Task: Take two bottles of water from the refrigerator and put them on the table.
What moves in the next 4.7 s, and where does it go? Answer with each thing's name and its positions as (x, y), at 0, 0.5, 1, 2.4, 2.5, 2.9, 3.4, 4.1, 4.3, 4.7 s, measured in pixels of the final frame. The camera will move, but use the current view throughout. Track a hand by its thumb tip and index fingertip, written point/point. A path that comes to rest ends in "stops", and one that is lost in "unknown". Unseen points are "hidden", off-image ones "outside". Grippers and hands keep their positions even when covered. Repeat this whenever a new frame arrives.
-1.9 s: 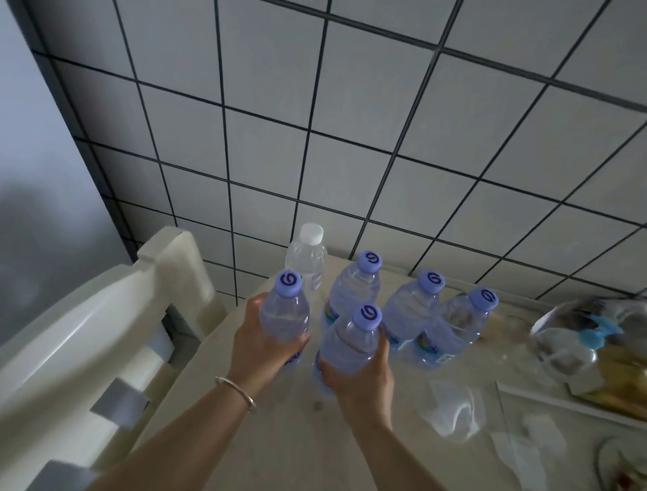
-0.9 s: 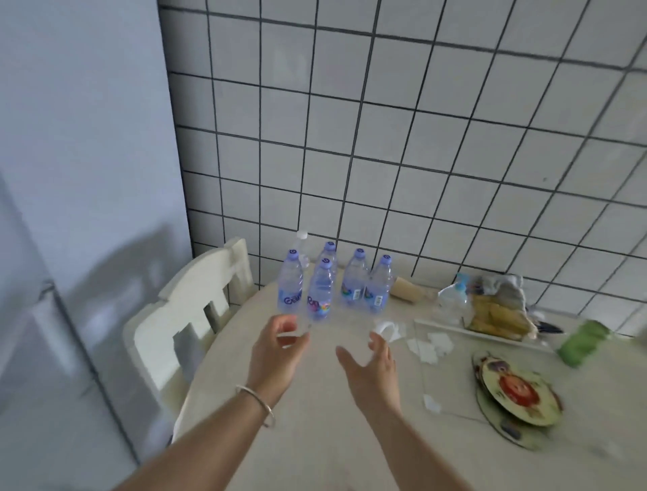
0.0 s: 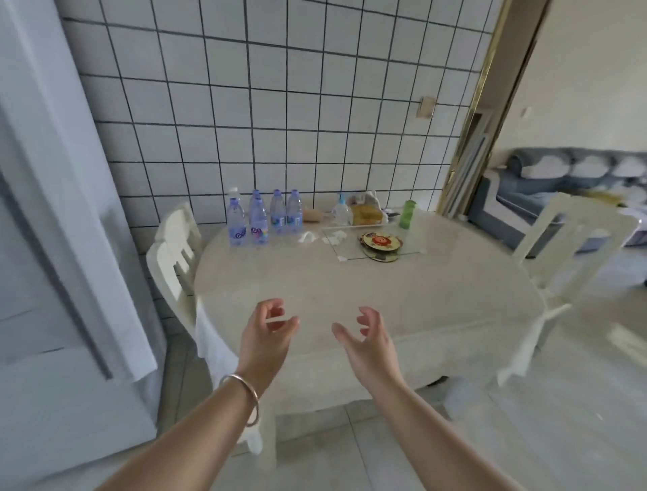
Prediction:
left hand: (297, 316)/(283, 301) (107, 437)/(89, 411) outside outside outside outside outside outside outside outside
right hand: (332, 322)/(357, 304) (129, 469)/(175, 396) outside outside outside outside outside outside outside outside

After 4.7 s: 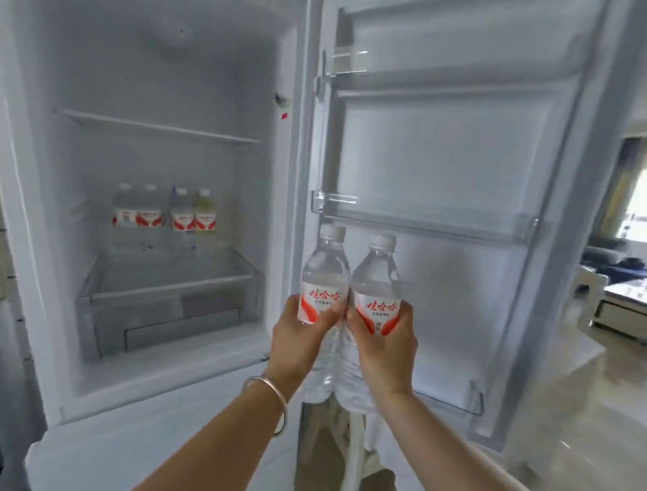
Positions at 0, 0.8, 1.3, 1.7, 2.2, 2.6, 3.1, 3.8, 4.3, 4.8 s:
clear water bottle with red label: (322, 307) outside (629, 303) (547, 274) (471, 280) (420, 289) (393, 298) (387, 300) (391, 296) (391, 296)
clear water bottle with red label: (373, 318) outside outside (574, 280) (491, 279) (438, 285) (408, 294) (403, 293) stops
left hand: (347, 301)/(328, 298) outside outside/(634, 302) (567, 271)/(547, 270) (489, 278)/(470, 278) (434, 287)/(421, 287) (407, 297)/(391, 296) (397, 306)/(387, 296) (404, 295)/(389, 298) (441, 302)/(431, 297)
right hand: (347, 307)/(380, 295) outside outside (560, 273)/(575, 277) (483, 277)/(490, 278) (432, 289)/(437, 285) (402, 298)/(407, 293) (397, 300)/(402, 289) (406, 300)/(408, 293) (450, 298)/(448, 294)

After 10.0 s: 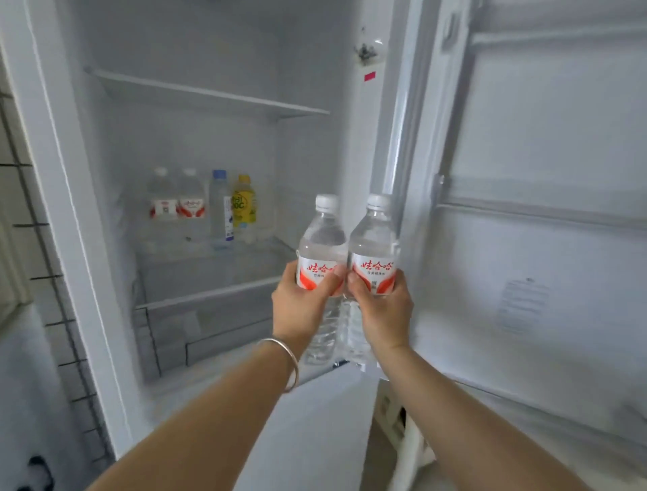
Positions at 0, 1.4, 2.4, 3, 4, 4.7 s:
clear water bottle with red label: (319, 275) outside (558, 301) (455, 299) (416, 302) (423, 300)
clear water bottle with red label: (372, 275) outside (588, 294) (475, 291) (436, 294) (438, 296)
left hand: (342, 268)/(323, 262) outside (564, 291)/(552, 298) (468, 301)/(455, 296) (429, 305)/(410, 299) (452, 292)/(438, 289)
right hand: (347, 274)/(370, 271) outside (580, 292)/(573, 296) (471, 297)/(468, 293) (434, 304)/(429, 294) (471, 290)/(466, 289)

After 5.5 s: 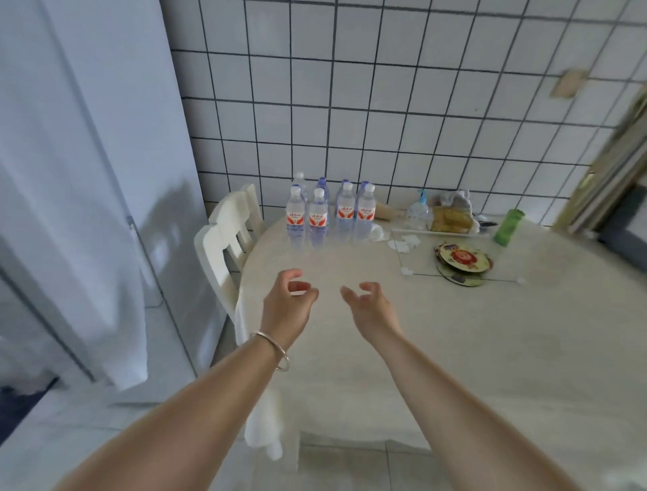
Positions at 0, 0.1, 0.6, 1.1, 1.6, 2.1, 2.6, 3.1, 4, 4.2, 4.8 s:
clear water bottle with red label: hidden hidden hidden hidden (39, 73) (39, 73) (39, 73) (39, 73) (48, 79) (37, 78) outside
clear water bottle with red label: hidden hidden hidden hidden (59, 74) (59, 74) (59, 74) (59, 74) (62, 74) (53, 75) outside
left hand: (315, 288)/(305, 272) (311, 314)/(301, 293) (177, 417)/(174, 378) outside outside outside outside (44, 100)/(38, 95) (60, 84)/(53, 84) (51, 87)/(37, 83) outside
right hand: (344, 285)/(360, 284) (337, 310)/(356, 306) (196, 432)/(248, 393) outside outside outside outside/(9, 101) (47, 100)/(69, 93) (52, 86)/(72, 87) (41, 89)/(69, 88) outside

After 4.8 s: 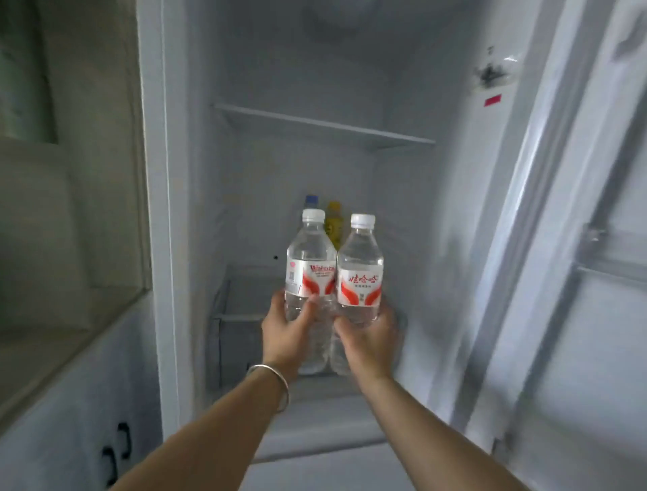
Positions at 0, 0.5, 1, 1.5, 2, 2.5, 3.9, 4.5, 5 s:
clear water bottle with red label: (309, 283) outside hidden hidden outside outside (593, 378) (598, 382) (598, 382)
clear water bottle with red label: (359, 291) outside hidden hidden outside outside (604, 386) (615, 384) (615, 384)
left hand: (320, 296)/(309, 292) outside/(632, 471) unknown
right hand: (332, 318)/(355, 303) outside unknown

